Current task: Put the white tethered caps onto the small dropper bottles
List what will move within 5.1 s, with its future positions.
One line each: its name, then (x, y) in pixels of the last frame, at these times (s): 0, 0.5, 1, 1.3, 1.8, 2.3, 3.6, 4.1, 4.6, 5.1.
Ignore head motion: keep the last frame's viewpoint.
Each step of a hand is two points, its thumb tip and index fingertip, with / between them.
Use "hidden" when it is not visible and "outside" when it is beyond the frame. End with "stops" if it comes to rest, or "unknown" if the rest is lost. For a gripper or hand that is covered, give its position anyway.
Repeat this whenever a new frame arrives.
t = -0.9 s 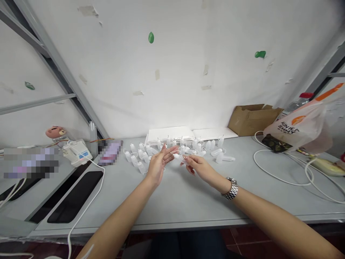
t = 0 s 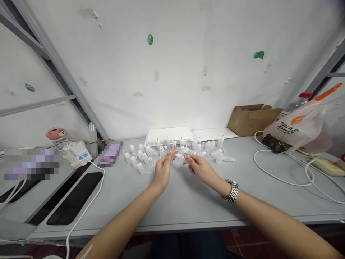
small translucent dropper bottle: (182, 157) (182, 157) (180, 159) (180, 166) (222, 130) (233, 142) (233, 144) (232, 142) hidden hidden
white tethered cap: (176, 153) (175, 153) (175, 156) (177, 159) (224, 123) hidden hidden hidden hidden hidden
left hand: (170, 152)/(177, 148) (167, 147)/(172, 143) (173, 152)/(178, 153) (175, 151)/(182, 155) (162, 158)/(160, 156) (161, 161)/(155, 155) (158, 166)/(162, 165) (163, 160)/(160, 161) (161, 159)/(158, 159) (160, 161)/(158, 162)
right hand: (185, 155)/(186, 167) (184, 155)/(183, 166) (183, 158)/(185, 168) (178, 167)/(181, 170) (218, 132)/(219, 134) (230, 146)/(232, 147) (231, 145)/(232, 143) (226, 143)/(234, 136) (214, 146)/(211, 141) (213, 146)/(212, 145)

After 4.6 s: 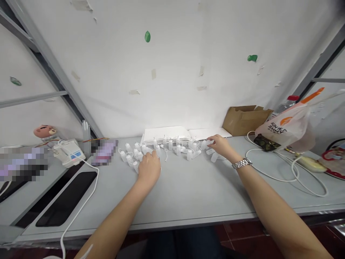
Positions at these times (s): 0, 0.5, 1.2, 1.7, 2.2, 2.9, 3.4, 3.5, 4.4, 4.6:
small translucent dropper bottle: (208, 143) (209, 143) (183, 165) (184, 162) (182, 165) (176, 164) (177, 163) (177, 162) stops
white tethered cap: hidden hidden hidden (168, 165) (167, 166) (172, 158) (173, 159) (173, 158) (176, 155) (177, 155)
left hand: (157, 158)/(154, 158) (156, 159)/(154, 160) (161, 166)/(161, 169) (169, 165)/(167, 163) (166, 166)/(166, 168) (173, 157)/(173, 157) (174, 156)/(176, 155) (174, 155)/(176, 155) (177, 156)/(176, 151) (178, 156)/(177, 152)
right hand: (209, 145)/(207, 140) (208, 145)/(208, 144) (182, 168)/(179, 165) (182, 167)/(181, 165) (180, 169)/(184, 170) (175, 169)/(184, 172) (175, 167)/(184, 171) (175, 166)/(182, 171) (177, 163)/(179, 162) (176, 164)/(180, 166)

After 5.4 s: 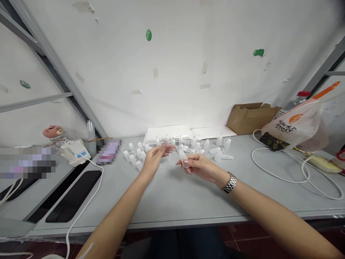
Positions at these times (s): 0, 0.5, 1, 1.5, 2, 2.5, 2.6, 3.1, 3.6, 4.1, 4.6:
white tethered cap: hidden hidden hidden (167, 154) (173, 154) (177, 159) (177, 159) (178, 156) (182, 166) (181, 161) (181, 159)
left hand: (167, 145)/(173, 148) (160, 158)/(159, 157) (164, 160)/(165, 159) (167, 154)/(167, 154) (175, 156)/(176, 153) (174, 159)/(179, 159) (174, 160)/(179, 159) (177, 157)/(179, 153) (177, 159)/(181, 157) (178, 157)/(178, 154) (174, 158)/(179, 156)
right hand: (184, 161)/(186, 167) (185, 157)/(188, 165) (183, 160)/(183, 166) (182, 162)/(181, 167) (183, 157)/(183, 165) (185, 161)/(182, 163) (184, 159)/(186, 166) (187, 150)/(187, 154) (187, 150)/(192, 160) (186, 153)/(186, 151) (186, 153)/(188, 162)

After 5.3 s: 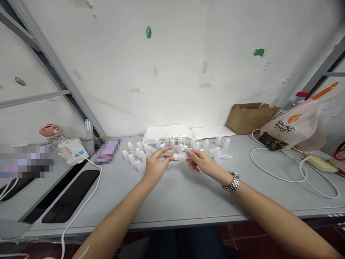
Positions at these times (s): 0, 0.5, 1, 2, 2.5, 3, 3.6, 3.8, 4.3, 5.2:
small translucent dropper bottle: (180, 156) (179, 155) (183, 152) (184, 149) (183, 150) (183, 150) (183, 150) (183, 151) stops
white tethered cap: (177, 156) (176, 156) (176, 160) (175, 150) (175, 150) (175, 149) (175, 150) stops
left hand: (172, 157)/(173, 148) (171, 157)/(175, 153) (172, 153)/(173, 147) (172, 151)/(172, 149) (169, 149)/(171, 148) (167, 147)/(169, 147) (169, 149)/(170, 152) (170, 149)/(171, 153) (169, 148)/(170, 152) (172, 151)/(172, 153)
right hand: (187, 151)/(188, 162) (185, 154)/(186, 159) (189, 147)/(189, 159) (191, 147)/(190, 151) (188, 150)/(187, 150) (189, 151)/(188, 151) (190, 153)/(189, 150) (189, 154)/(188, 151) (189, 153)/(188, 151) (186, 156)/(186, 155)

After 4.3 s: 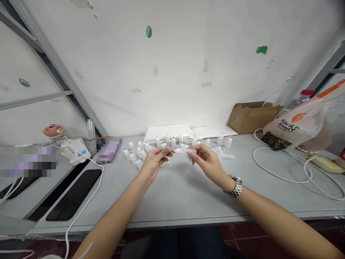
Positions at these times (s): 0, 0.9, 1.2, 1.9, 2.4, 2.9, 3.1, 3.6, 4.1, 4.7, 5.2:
small translucent dropper bottle: (183, 151) (182, 153) (183, 152) (181, 154) (182, 155) (181, 156) (181, 158) (195, 144) (223, 127) (218, 138) (216, 141)
white tethered cap: (175, 151) (175, 152) (175, 152) (174, 153) (175, 152) (174, 152) (175, 154) (192, 138) (223, 120) hidden hidden
left hand: (170, 148)/(171, 152) (172, 151)/(173, 152) (171, 149)/(173, 151) (173, 151)/(173, 153) (165, 144)/(169, 147) (170, 149)/(171, 149) (172, 151)/(172, 153) (166, 145)/(169, 146) (171, 156)/(173, 155) (172, 158)/(174, 159) (172, 158)/(174, 159)
right hand: (190, 153)/(188, 151) (187, 156)/(187, 155) (188, 153)/(188, 153) (186, 156)/(187, 157) (184, 158)/(185, 162) (183, 160)/(184, 163) (184, 161)/(186, 165) (197, 144)/(193, 148) (221, 125)/(217, 125) (214, 136)/(216, 137) (214, 140)/(214, 139)

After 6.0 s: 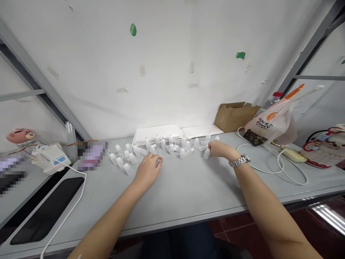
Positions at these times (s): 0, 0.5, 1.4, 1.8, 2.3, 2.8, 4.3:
small translucent dropper bottle: (213, 152) (210, 135) (173, 155) (171, 156) (169, 160) (169, 155) (170, 156)
white tethered cap: (158, 165) (158, 165) (158, 167) (159, 169) (156, 166) (162, 162) (166, 163)
left hand: (161, 160)/(163, 161) (154, 159)/(155, 162) (158, 168)/(156, 167) (158, 162)/(156, 161) (159, 162)/(157, 163) (165, 153)/(164, 156) (165, 155)/(167, 153)
right hand: (213, 154)/(210, 154) (209, 130)/(210, 126) (179, 151)/(180, 152) (177, 154)/(177, 154) (174, 158)/(176, 157) (176, 156)/(179, 153) (174, 157)/(178, 155)

